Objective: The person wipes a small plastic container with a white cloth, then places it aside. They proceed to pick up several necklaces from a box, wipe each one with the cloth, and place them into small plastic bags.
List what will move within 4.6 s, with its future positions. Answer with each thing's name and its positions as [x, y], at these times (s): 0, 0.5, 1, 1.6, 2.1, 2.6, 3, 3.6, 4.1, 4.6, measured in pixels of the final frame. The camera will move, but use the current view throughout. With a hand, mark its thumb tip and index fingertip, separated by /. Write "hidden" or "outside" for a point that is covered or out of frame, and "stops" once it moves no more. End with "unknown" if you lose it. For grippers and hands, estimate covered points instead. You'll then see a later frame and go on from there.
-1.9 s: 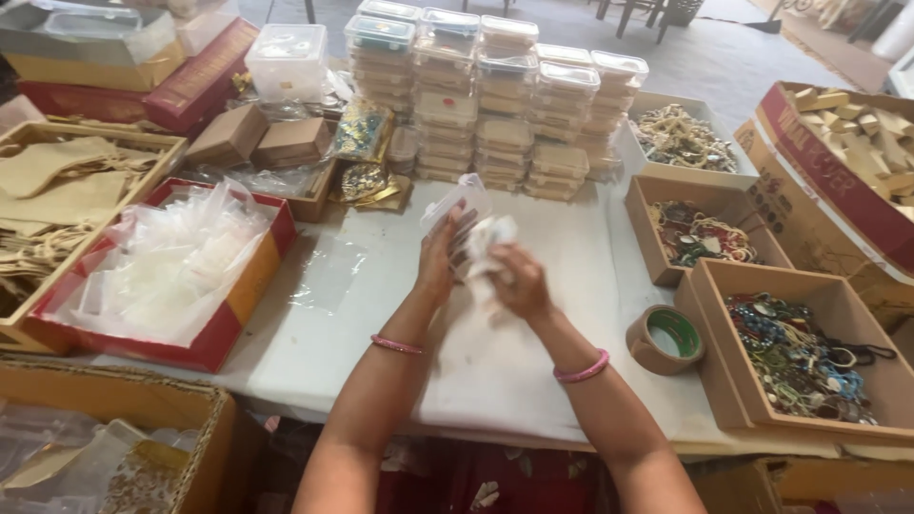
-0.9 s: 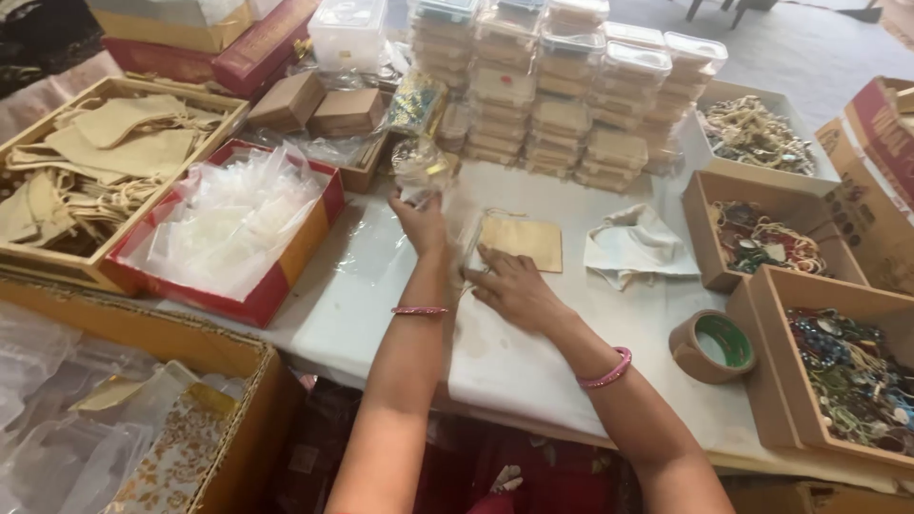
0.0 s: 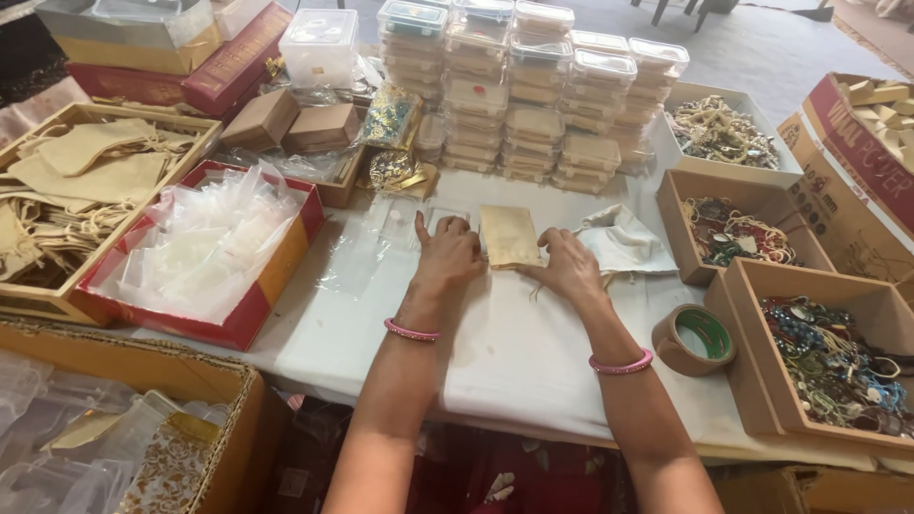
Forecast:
beige drawstring pouch: [510, 236] [521, 239] [521, 239] [528, 238] [525, 230] [533, 260] [533, 267] [532, 266] [525, 258] [525, 244]
left hand: [476, 261]/[474, 254] [476, 256]/[478, 249] [492, 237]/[496, 231] [533, 270]/[532, 265] [522, 272]/[520, 266] [528, 270]/[531, 243] [521, 259]/[517, 245] [526, 256]/[521, 245] [519, 241]/[509, 239] [515, 242]/[492, 245]
right hand: [526, 263]/[543, 240] [566, 260]/[558, 253] [547, 243]/[538, 234] [558, 250]/[560, 245] [535, 267]/[526, 257] [545, 254]/[533, 246] [531, 255]/[528, 252] [534, 252]/[534, 249] [533, 241]/[531, 233] [532, 242]/[536, 220]

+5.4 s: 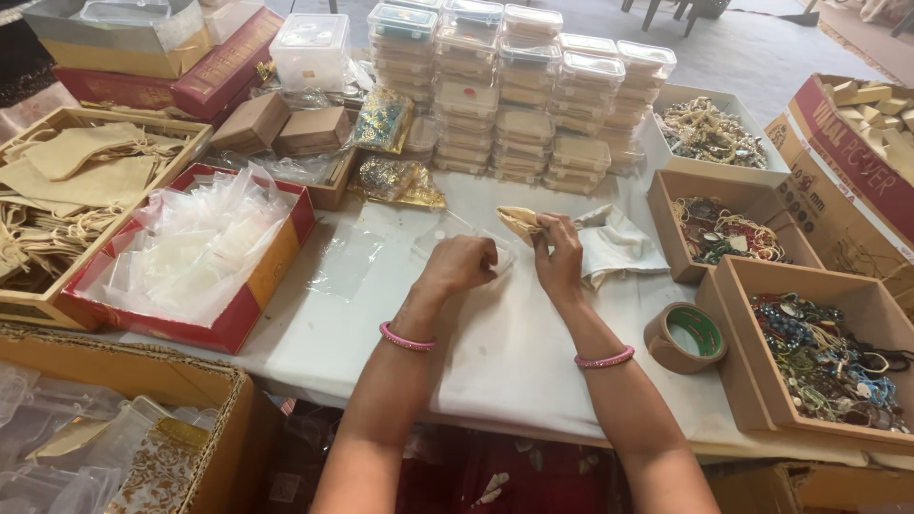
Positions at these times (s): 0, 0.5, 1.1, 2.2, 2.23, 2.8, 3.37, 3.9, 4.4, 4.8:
small clear plastic container with red sticker: [468, 246] [493, 261] [496, 245] [505, 248] [505, 247] [501, 256] [496, 259] [494, 258] [490, 248] [528, 206]
beige drawstring pouch: [523, 224] [532, 217] [499, 242] [503, 254] [503, 254] [503, 254] [496, 262] [494, 260] [490, 249] [528, 208]
left hand: [491, 276]/[489, 264] [519, 292]/[515, 282] [496, 287]/[481, 221] [480, 244]/[485, 232] [478, 243]/[483, 228] [450, 222]/[452, 223] [486, 266]/[479, 242] [485, 284]/[480, 240] [492, 274]/[490, 229] [506, 259]/[484, 200]
right hand: [534, 231]/[538, 217] [542, 229]/[549, 215] [519, 244]/[508, 232] [533, 236]/[531, 217] [533, 232]/[535, 212] [553, 220]/[534, 240] [513, 274]/[519, 266] [504, 279]/[509, 254] [503, 266]/[502, 243] [528, 229]/[527, 209]

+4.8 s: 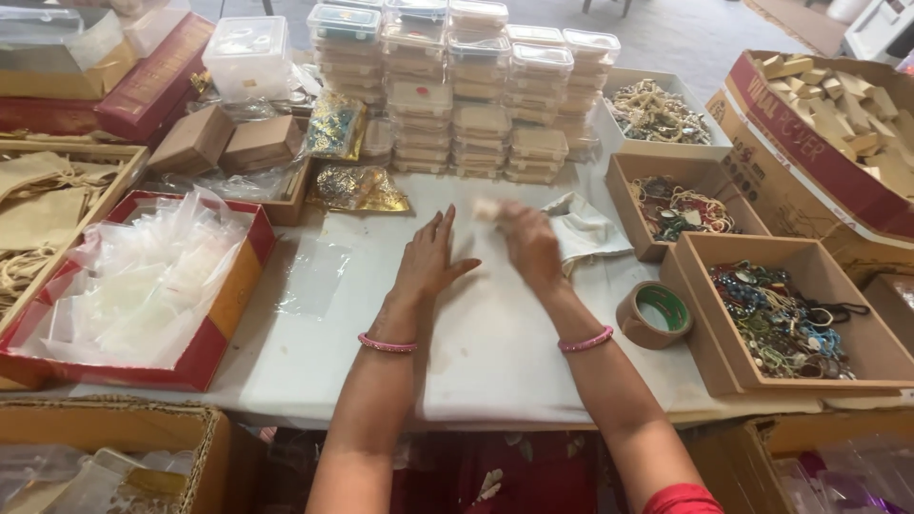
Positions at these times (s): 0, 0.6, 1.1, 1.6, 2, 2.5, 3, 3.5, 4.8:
small clear plastic container with red sticker: [494, 211] [538, 130] [528, 122] stops
green bead necklace bunch: hidden hidden hidden hidden [647, 223] [672, 168] [532, 248] [498, 267] [521, 247]
dark bead necklace with red pendant: hidden hidden hidden hidden hidden hidden [582, 221] [582, 221] [614, 207]
left hand: [477, 264]/[449, 207] [476, 269]/[461, 244] [467, 279]/[455, 245] [457, 282]/[446, 250] [456, 282]/[443, 250] [456, 280]/[443, 251] [450, 276]/[440, 249] [477, 297]/[477, 287] [456, 262]/[449, 259]
right hand: [496, 233]/[493, 213] [543, 144]/[543, 124] [620, 143]/[620, 124] [681, 203]/[663, 191] [660, 222]/[654, 217] [698, 135]/[695, 131] [560, 142]/[556, 117] [517, 257]/[513, 245] [594, 221]/[586, 212]

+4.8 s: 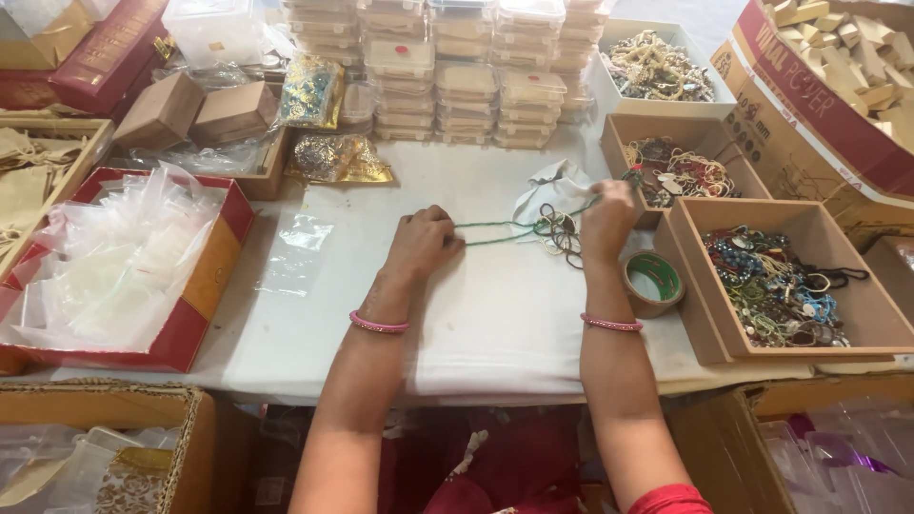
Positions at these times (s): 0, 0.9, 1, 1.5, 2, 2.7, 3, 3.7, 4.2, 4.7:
white wiping cloth: [554, 193] [554, 193] [554, 193] [554, 193] [554, 193] [554, 193] [554, 193] [554, 193] [554, 193] [566, 209]
green bead necklace bunch: [526, 228] [573, 221] [571, 219] [578, 236] [639, 244] [658, 247] [633, 241] [616, 263] stops
dark bead necklace with red pendant: [623, 183] [631, 190] [618, 189] [606, 204] [630, 185] [643, 179] [612, 154] [432, 223] [450, 227] [466, 230]
left hand: [458, 244]/[451, 241] [461, 235]/[470, 217] [486, 241]/[500, 209] [542, 236]/[545, 236] [590, 176]/[585, 165] [649, 179]/[635, 175] [607, 111]/[600, 112] [410, 220]/[408, 218] [491, 191]/[491, 188] [441, 215]/[436, 208]
right hand: [601, 197]/[593, 188] [627, 187]/[626, 175] [619, 189]/[614, 179] [618, 193]/[619, 183] [571, 206]/[590, 186] [552, 222]/[581, 194] [537, 231]/[540, 213] [552, 222]/[563, 220] [559, 204]/[566, 204] [556, 218]/[574, 201]

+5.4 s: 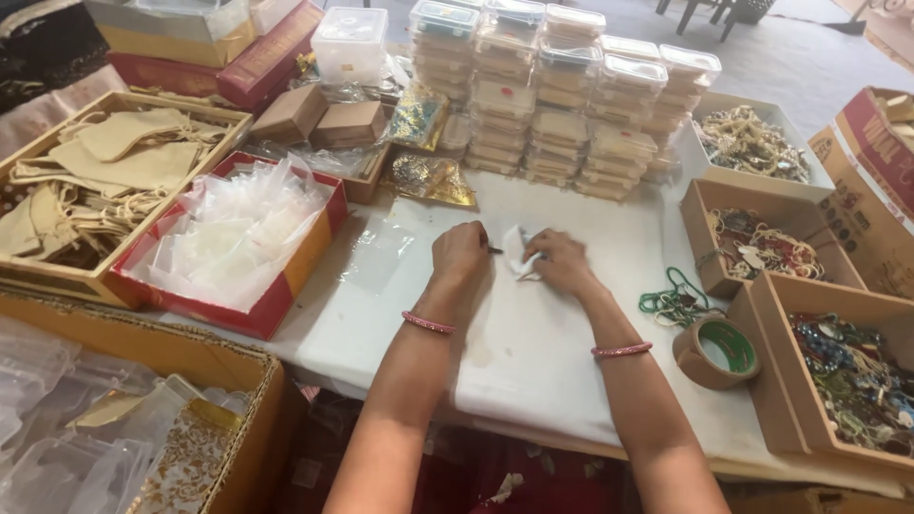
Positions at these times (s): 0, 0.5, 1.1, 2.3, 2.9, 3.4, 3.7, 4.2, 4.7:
white wiping cloth: [523, 251] [501, 243] [581, 244] [582, 242] [547, 247] [507, 247] [565, 240] [504, 251] [581, 233]
dark bead necklace with red pendant: [494, 250] [507, 249] [521, 249] [527, 248] [507, 254] [513, 255] [517, 255] [557, 255] [532, 258]
left hand: [483, 241]/[484, 240] [482, 244]/[478, 240] [485, 238]/[478, 238] [487, 244]/[482, 240] [480, 251]/[479, 244] [483, 257]/[477, 246] [479, 257]/[479, 244] [491, 268]/[486, 257] [501, 253]/[488, 263]
right hand: [536, 264]/[524, 258] [524, 264]/[500, 252] [592, 248]/[586, 245] [589, 252]/[582, 245] [555, 263]/[549, 253] [527, 263]/[507, 256] [565, 258]/[562, 247] [530, 268]/[505, 254] [584, 249]/[580, 238]

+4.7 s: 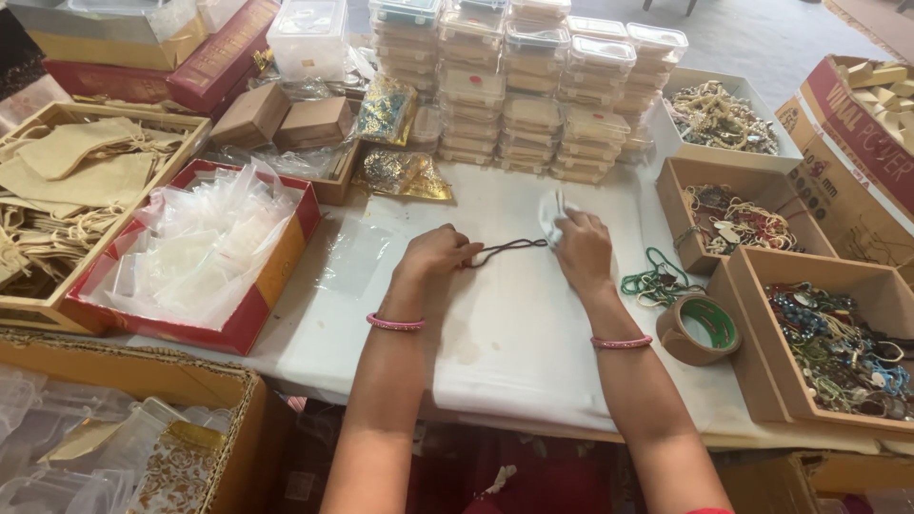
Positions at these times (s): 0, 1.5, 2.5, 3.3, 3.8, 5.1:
white wiping cloth: [556, 218] [561, 237] [579, 230] [540, 223] [557, 216] [540, 230]
left hand: [477, 243]/[465, 254] [470, 246]/[464, 241] [486, 247]/[488, 238] [491, 242]/[489, 236] [486, 249]/[489, 243] [489, 252]/[486, 246]
right hand: [560, 234]/[555, 223] [549, 254]/[552, 244] [565, 244]/[554, 235] [538, 236]/[522, 225] [545, 231]/[534, 213] [542, 242]/[521, 234]

